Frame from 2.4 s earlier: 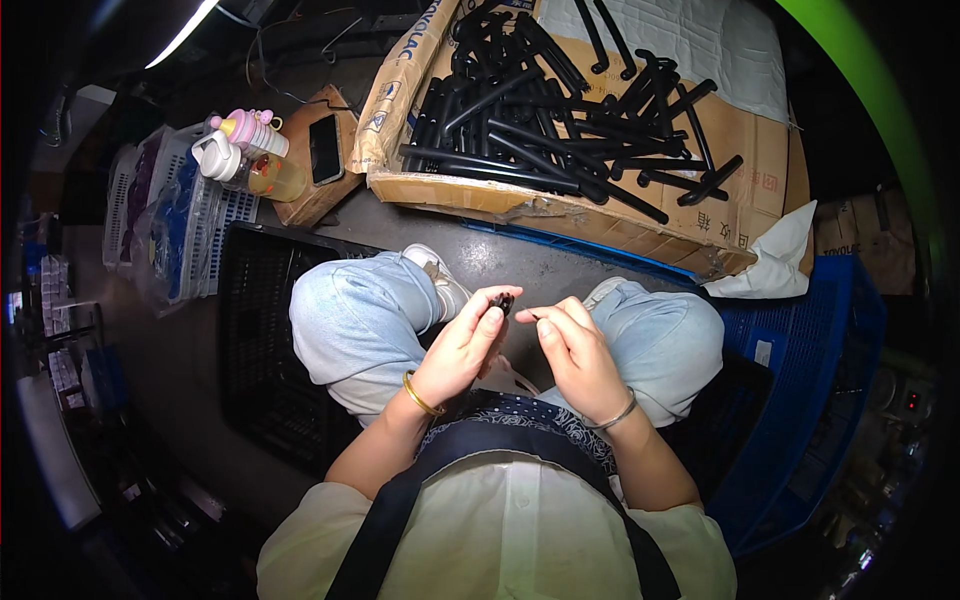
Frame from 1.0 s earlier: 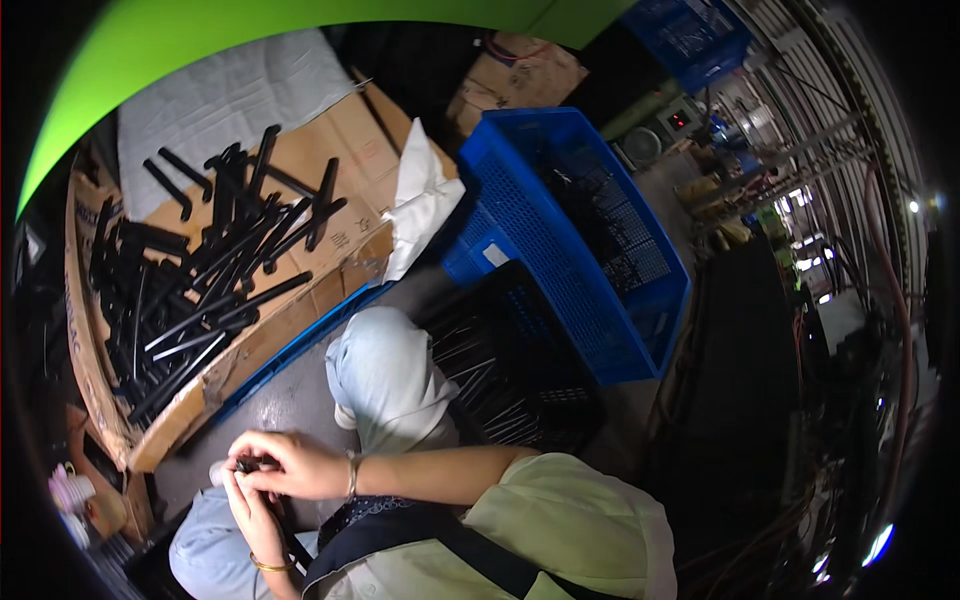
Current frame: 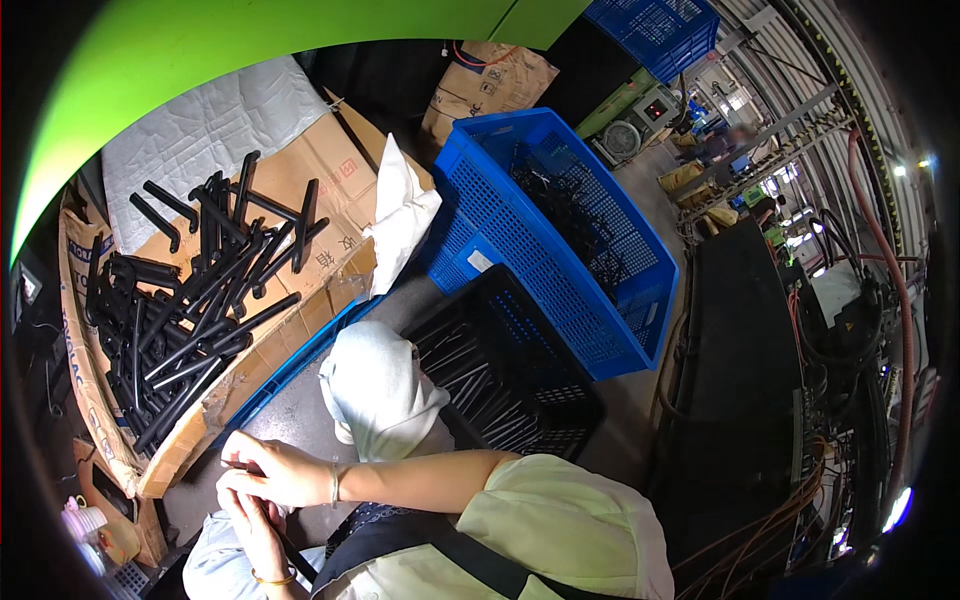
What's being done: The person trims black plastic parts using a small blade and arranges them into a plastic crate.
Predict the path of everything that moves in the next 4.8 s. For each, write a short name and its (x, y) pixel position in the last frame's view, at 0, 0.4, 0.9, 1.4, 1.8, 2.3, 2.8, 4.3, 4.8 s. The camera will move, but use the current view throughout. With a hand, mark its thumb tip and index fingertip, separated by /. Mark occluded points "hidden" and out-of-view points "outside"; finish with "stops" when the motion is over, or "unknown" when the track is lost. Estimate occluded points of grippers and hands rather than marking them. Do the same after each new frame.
small trimming blade: hidden (252, 485) (278, 485) (277, 489) (275, 428) (230, 494) (235, 526) hidden hidden
black bent plastic handle: (279, 537) (277, 543) (277, 491) (278, 489) (272, 501) (234, 510) (221, 506) (250, 511) hidden
left hand: (238, 487)/(240, 474) (232, 490)/(246, 487) (281, 497)/(278, 478) (281, 497)/(280, 481) (281, 506)/(281, 489) (227, 526)/(236, 508) (236, 535)/(235, 516) (225, 512)/(248, 483) outside
right hand: (232, 478)/(235, 465) (258, 488)/(264, 489) (285, 490)/(284, 486) (285, 493)/(286, 488) (280, 436)/(287, 440) (236, 500)/(242, 500) (241, 527)/(248, 528) (302, 541)/(311, 521) (290, 486)/(296, 483)

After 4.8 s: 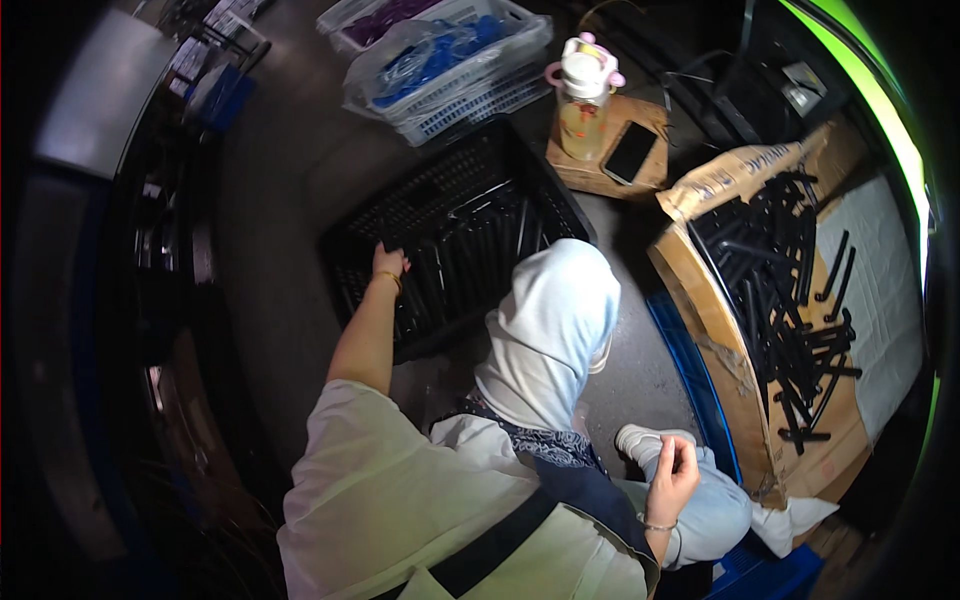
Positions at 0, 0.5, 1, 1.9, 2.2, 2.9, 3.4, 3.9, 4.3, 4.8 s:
black bent plastic handle: hidden hidden hidden hidden (441, 250) (405, 244) stops
bunch of black plastic handles: hidden hidden hidden hidden hidden hidden (449, 266) (455, 205) (480, 201) (474, 203)
left hand: (400, 247)/(394, 238) (411, 306)/(392, 298) (439, 284)/(413, 273) (461, 285)/(428, 284) (452, 274)/(428, 256) (465, 266)/(428, 261) (459, 285)/(431, 274) (451, 196)/(448, 197) (476, 187)/(480, 190) (478, 218)/(465, 187)
right hand: (669, 440)/(665, 443) (660, 436)/(657, 442) (652, 433)/(650, 441) (649, 433)/(647, 440) (655, 437)/(654, 444) (647, 437)/(648, 448) (646, 438)/(647, 447) (640, 429)/(642, 435) (647, 437)/(647, 446) (636, 428)/(638, 437)

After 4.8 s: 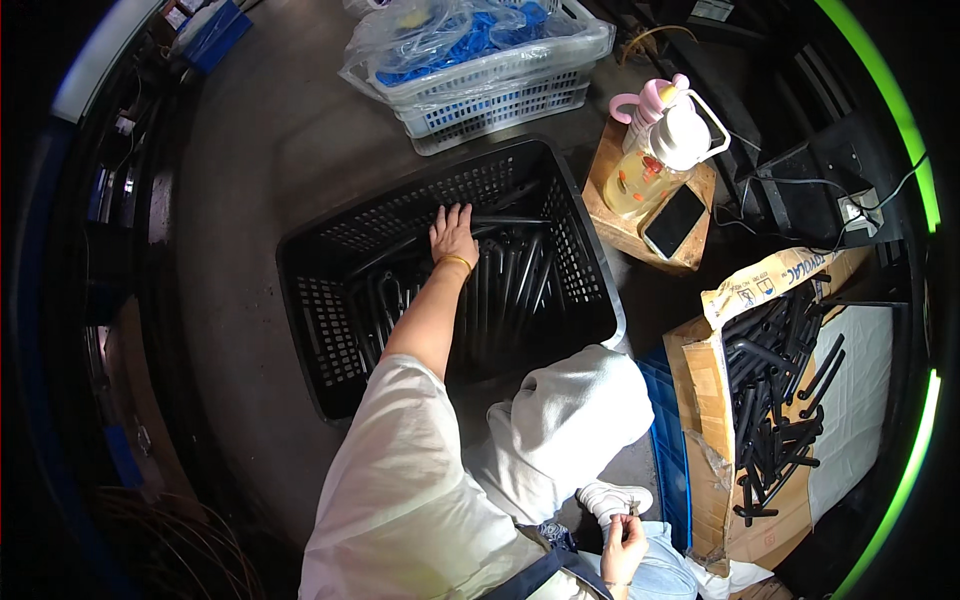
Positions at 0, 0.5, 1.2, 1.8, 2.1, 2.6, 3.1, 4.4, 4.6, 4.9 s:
left hand: (472, 241)/(465, 202) (472, 228)/(455, 212) (469, 232)/(460, 207) (433, 266)/(421, 240) (382, 296)/(337, 289) (383, 314)/(350, 307) (405, 313)/(375, 303) (451, 315)/(446, 275) (471, 333)/(467, 306) (526, 223)/(528, 217)
right hand: (616, 516)/(615, 523) (618, 515)/(617, 522) (618, 514)/(617, 521) (614, 513)/(612, 521) (616, 508)/(613, 517) (616, 508)/(614, 511) (612, 507)/(612, 509) (607, 510)/(607, 513) (603, 511)/(608, 510) (615, 507)/(627, 499)

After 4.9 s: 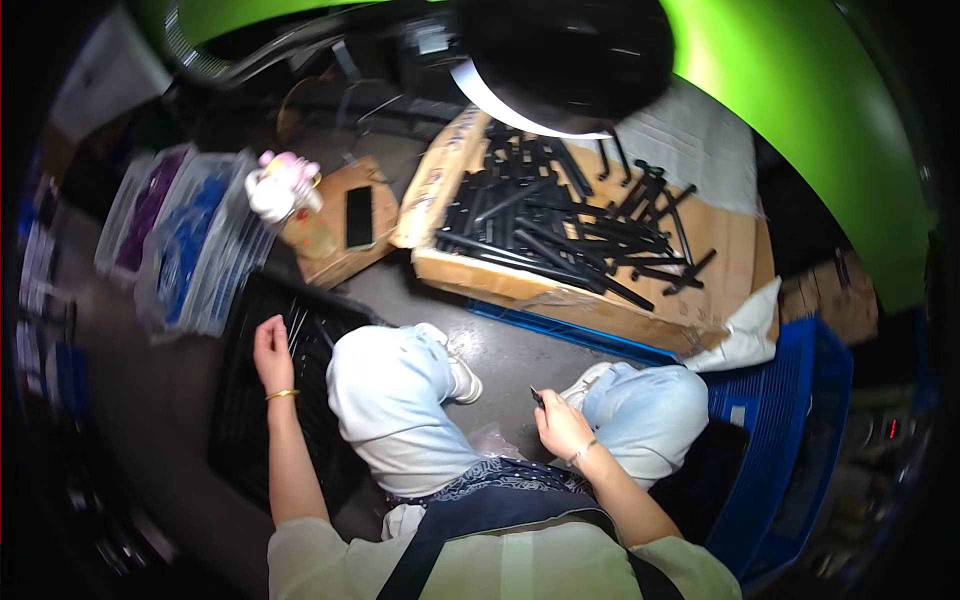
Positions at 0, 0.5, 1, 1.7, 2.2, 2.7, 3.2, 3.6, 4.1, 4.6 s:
small trimming blade: (537, 397) (599, 370) (597, 366) (576, 414) (563, 416) (562, 412) (563, 416) (663, 369) (616, 398) (563, 426)
black bent plastic handle: hidden (561, 246) (563, 266) (585, 331) (589, 331) (580, 332) (587, 329) (569, 391) (565, 363) (574, 353)
left hand: (278, 323)/(279, 318) (535, 260)/(542, 251) (527, 272)/(527, 258) (562, 343)/(579, 347) (567, 350)/(579, 345) (563, 353)/(574, 359) (566, 357)/(575, 351) (541, 398)/(564, 407) (557, 373)/(567, 368) (557, 356)/(574, 355)
right hand: (534, 409)/(540, 394) (597, 378)/(594, 372) (597, 374)/(584, 373) (586, 417)/(574, 425) (566, 422)/(566, 428) (564, 419)/(562, 430) (565, 423)/(564, 430) (653, 365)/(667, 352) (617, 367)/(615, 361) (569, 428)/(563, 440)

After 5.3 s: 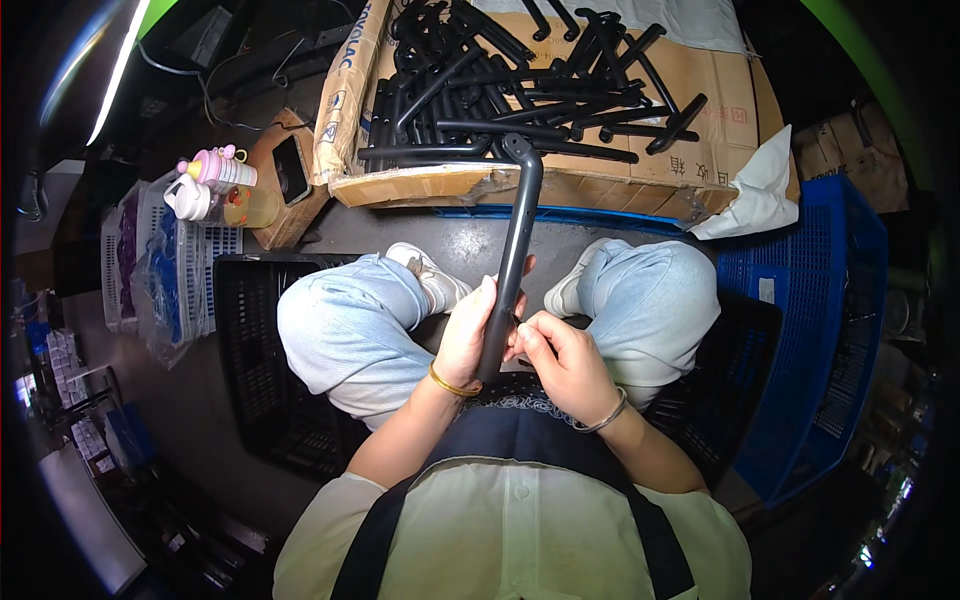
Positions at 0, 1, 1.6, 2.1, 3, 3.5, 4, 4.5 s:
small trimming blade: (518, 322) (571, 279) (537, 280) (521, 307) (475, 287) (447, 293) (503, 277) (445, 300)
black bent plastic handle: (514, 255) (511, 277) (503, 304) (508, 309) (456, 283) (438, 292) (455, 292) (447, 288)
left hand: (485, 274)/(528, 263) (495, 297)/(523, 287) (504, 310)/(519, 294) (508, 314)/(519, 302) (435, 271)/(456, 276) (438, 295)/(443, 291) (409, 296)/(431, 286) (433, 302)/(440, 295)
right hand: (521, 330)/(520, 340) (565, 286)/(561, 290) (547, 279)/(530, 296) (526, 316)/(524, 320) (485, 296)/(474, 314) (457, 302)/(452, 322) (509, 281)/(495, 306) (451, 315)/(448, 334)

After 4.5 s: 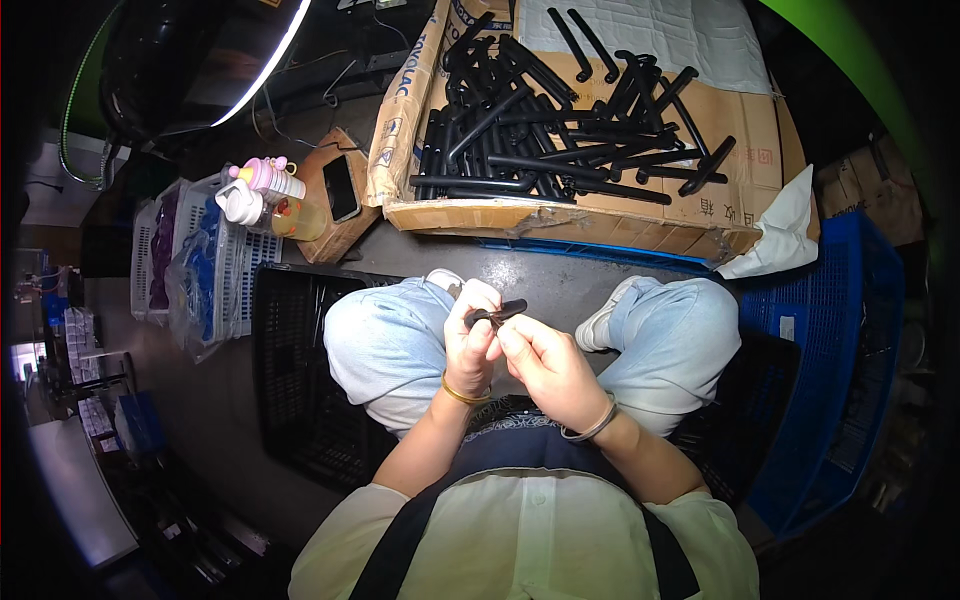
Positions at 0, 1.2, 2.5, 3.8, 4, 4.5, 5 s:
small trimming blade: (498, 322) (556, 299) hidden (711, 315) (631, 293) (555, 280) (519, 345)
black bent plastic handle: (499, 312) (506, 344) (719, 419) hidden hidden hidden hidden
black bent plastic handle: hidden hidden hidden (555, 155) (537, 166) (547, 252) (525, 255)
left hand: (487, 324)/(491, 318) (434, 276)/(485, 282) (605, 310)/(624, 319) (519, 171)/(509, 158) (520, 191)/(539, 192) (509, 292)/(540, 295) (503, 289)/(528, 273)
right hand: (503, 336)/(498, 354) (528, 296)/(537, 291) (719, 418)/(706, 424) (711, 322)/(699, 309) (635, 300)/(617, 298) (562, 286)/(555, 308) (526, 353)/(528, 367)

